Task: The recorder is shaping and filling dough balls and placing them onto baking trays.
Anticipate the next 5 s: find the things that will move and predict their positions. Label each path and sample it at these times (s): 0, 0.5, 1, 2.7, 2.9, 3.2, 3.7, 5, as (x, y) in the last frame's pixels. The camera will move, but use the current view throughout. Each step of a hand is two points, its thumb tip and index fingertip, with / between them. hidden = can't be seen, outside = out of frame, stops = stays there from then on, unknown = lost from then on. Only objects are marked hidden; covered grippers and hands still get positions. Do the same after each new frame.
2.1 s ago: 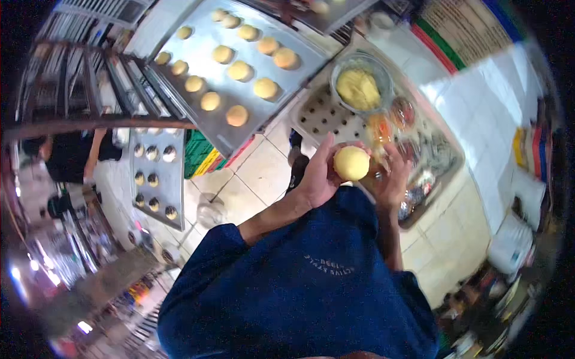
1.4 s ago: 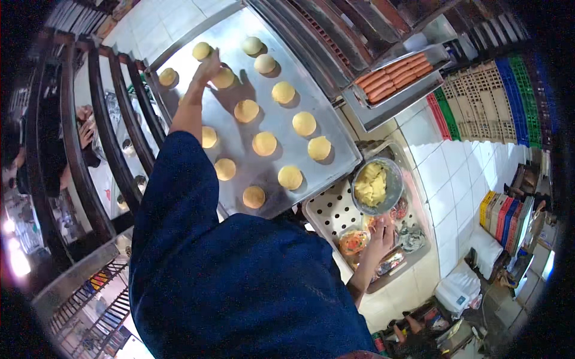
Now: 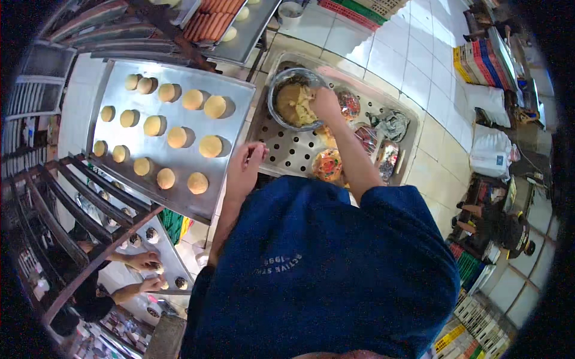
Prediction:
round dough ball: (145, 85) (145, 85) (145, 85) (149, 89) (185, 100) (325, 163) (371, 191) (389, 218)
lump of yellow paste: hidden (307, 130) (309, 143) (328, 154) (322, 148) (349, 160) hidden (377, 214)
left hand: (259, 147)/(265, 147) (291, 100)/(325, 103) (292, 110)/(325, 106) (154, 87)/(139, 84) (181, 98)/(185, 90) (306, 138)/(325, 145) (366, 183)/(366, 170) (371, 192)/(382, 192)
right hand: (312, 99)/(310, 94) (313, 148)/(313, 128) (311, 162)/(312, 137) (333, 157)/(333, 148) (329, 151)/(330, 140) (349, 169)/(355, 154) (369, 197)/(379, 184) (384, 236)/(391, 212)

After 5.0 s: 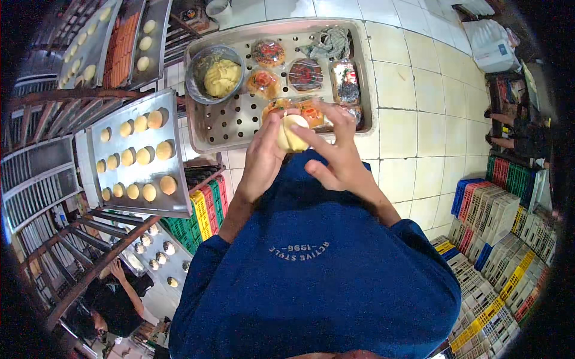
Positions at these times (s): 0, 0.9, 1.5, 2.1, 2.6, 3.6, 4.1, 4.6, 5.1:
round dough ball: (292, 133) (281, 127) (290, 130) (291, 128) (287, 136) (294, 135) (288, 131) (285, 130) (274, 128)
left hand: (272, 115)/(297, 110) (249, 118)/(266, 100) (267, 116)/(288, 109) (263, 117)/(282, 103) (267, 121)/(286, 111) (273, 119)/(294, 112) (260, 119)/(287, 109) (257, 121)/(282, 110) (241, 124)/(269, 105)
right hand: (307, 160)/(299, 125) (298, 141)/(296, 103) (296, 157)/(285, 130) (322, 119)/(310, 98) (305, 140)/(293, 115) (308, 135)/(293, 114) (297, 148)/(287, 121) (294, 155)/(289, 117) unknown

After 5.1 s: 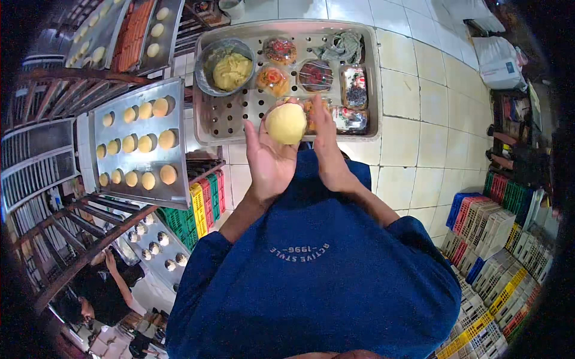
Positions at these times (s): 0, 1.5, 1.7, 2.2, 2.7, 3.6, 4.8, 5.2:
round dough ball: (286, 124) (238, 107) (163, 110) (96, 131) (98, 125) stops
lump of yellow paste: hidden hidden hidden hidden hidden hidden (239, 74) (254, 82)
left hand: (251, 117)/(281, 100) (214, 104)/(230, 93) (149, 115)/(160, 100) (87, 127)/(100, 122) (95, 131)/(94, 130) (162, 141)/(174, 134) (111, 121)/(111, 119) (115, 121)/(116, 123)

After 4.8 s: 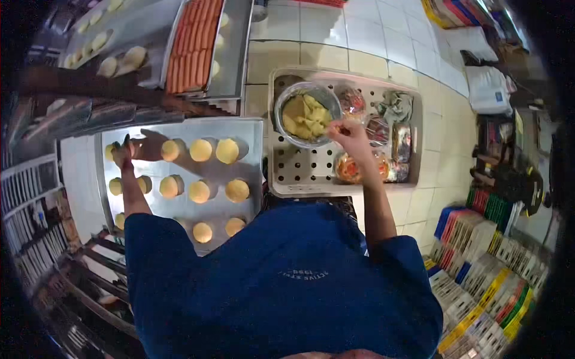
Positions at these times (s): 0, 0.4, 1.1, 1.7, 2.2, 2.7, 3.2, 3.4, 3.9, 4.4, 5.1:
round dough ball: (132, 149) (146, 154) (371, 210) (435, 213) (440, 217) (440, 231) stops
lump of yellow paste: (329, 130) (345, 142) (374, 167) (418, 194) (422, 198) (423, 210) (423, 222) hidden hidden hidden hidden
left hand: (125, 138)/(125, 136) (137, 143)/(137, 145) (324, 193)/(342, 187) (401, 188)/(409, 182) (418, 195)/(416, 184) (428, 231)/(426, 207) (425, 228)/(419, 202) (426, 230)/(418, 203) (401, 206)/(411, 197) (399, 208)/(404, 196) (404, 207)/(409, 196)
right hand: (336, 137)/(335, 131) (322, 129)/(321, 127) (380, 177)/(375, 166) (420, 201)/(425, 183) (432, 207)/(433, 194) (425, 223)/(427, 198) (442, 233)/(429, 215) (438, 231)/(427, 208) (431, 234)/(422, 207) (422, 232)/(419, 208) (422, 232)/(423, 211)

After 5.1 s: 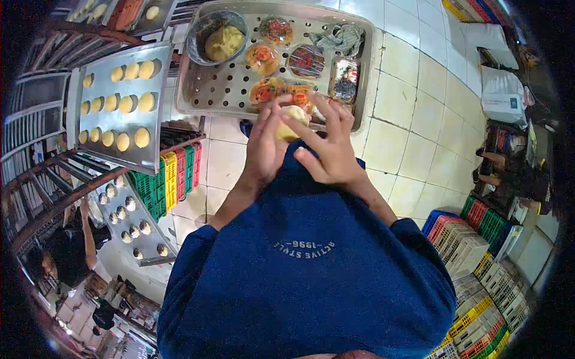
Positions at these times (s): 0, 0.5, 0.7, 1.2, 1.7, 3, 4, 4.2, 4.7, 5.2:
round dough ball: (292, 123) (294, 112) (292, 125) (291, 125) (285, 119) (279, 122) (255, 107) (175, 88) (108, 80) (108, 79)
left hand: (272, 106)/(290, 97) (266, 103)/(290, 94) (268, 105)/(293, 100) (264, 106)/(290, 101) (257, 105)/(283, 96) (246, 109)/(279, 94) (231, 94)/(246, 87) (148, 87)/(163, 80) (94, 80)/(105, 75) (91, 83)/(97, 81)
right hand: (300, 146)/(296, 108) (323, 124)/(316, 95) (306, 148)/(297, 114) (309, 132)/(302, 100) (307, 132)/(305, 96) (298, 145)/(296, 101) (332, 78)/(309, 77) (315, 67)/(303, 66) (249, 56)/(250, 58) (205, 73)/(209, 74)

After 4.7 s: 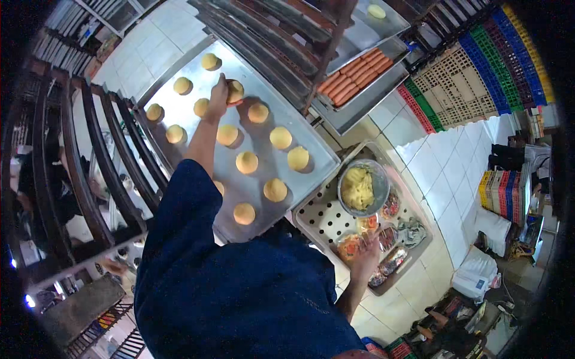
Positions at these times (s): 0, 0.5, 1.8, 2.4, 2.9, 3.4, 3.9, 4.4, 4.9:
round dough ball: (234, 91) (235, 91) (238, 90) (210, 65) stops
metal baking tray of pale dough balls: (367, 95) (367, 95) (367, 95) (367, 95) (367, 95) (372, 96) (379, 109) (399, 135) (413, 187)
left hand: (222, 74)/(235, 82) (216, 72)/(219, 74) (236, 102)/(236, 82) (197, 80)/(195, 81) (263, 171)/(262, 163) (285, 189)/(284, 187) (295, 184)/(294, 182) (332, 123)/(333, 123) (364, 203)/(365, 199)
right hand: (379, 239)/(373, 231) (340, 214)/(336, 209) (333, 210)/(328, 209) (303, 196)/(302, 201) (266, 162)/(268, 166) (366, 109)/(373, 113) (394, 144)/(388, 144) (423, 191)/(418, 195) (427, 267)/(417, 268)

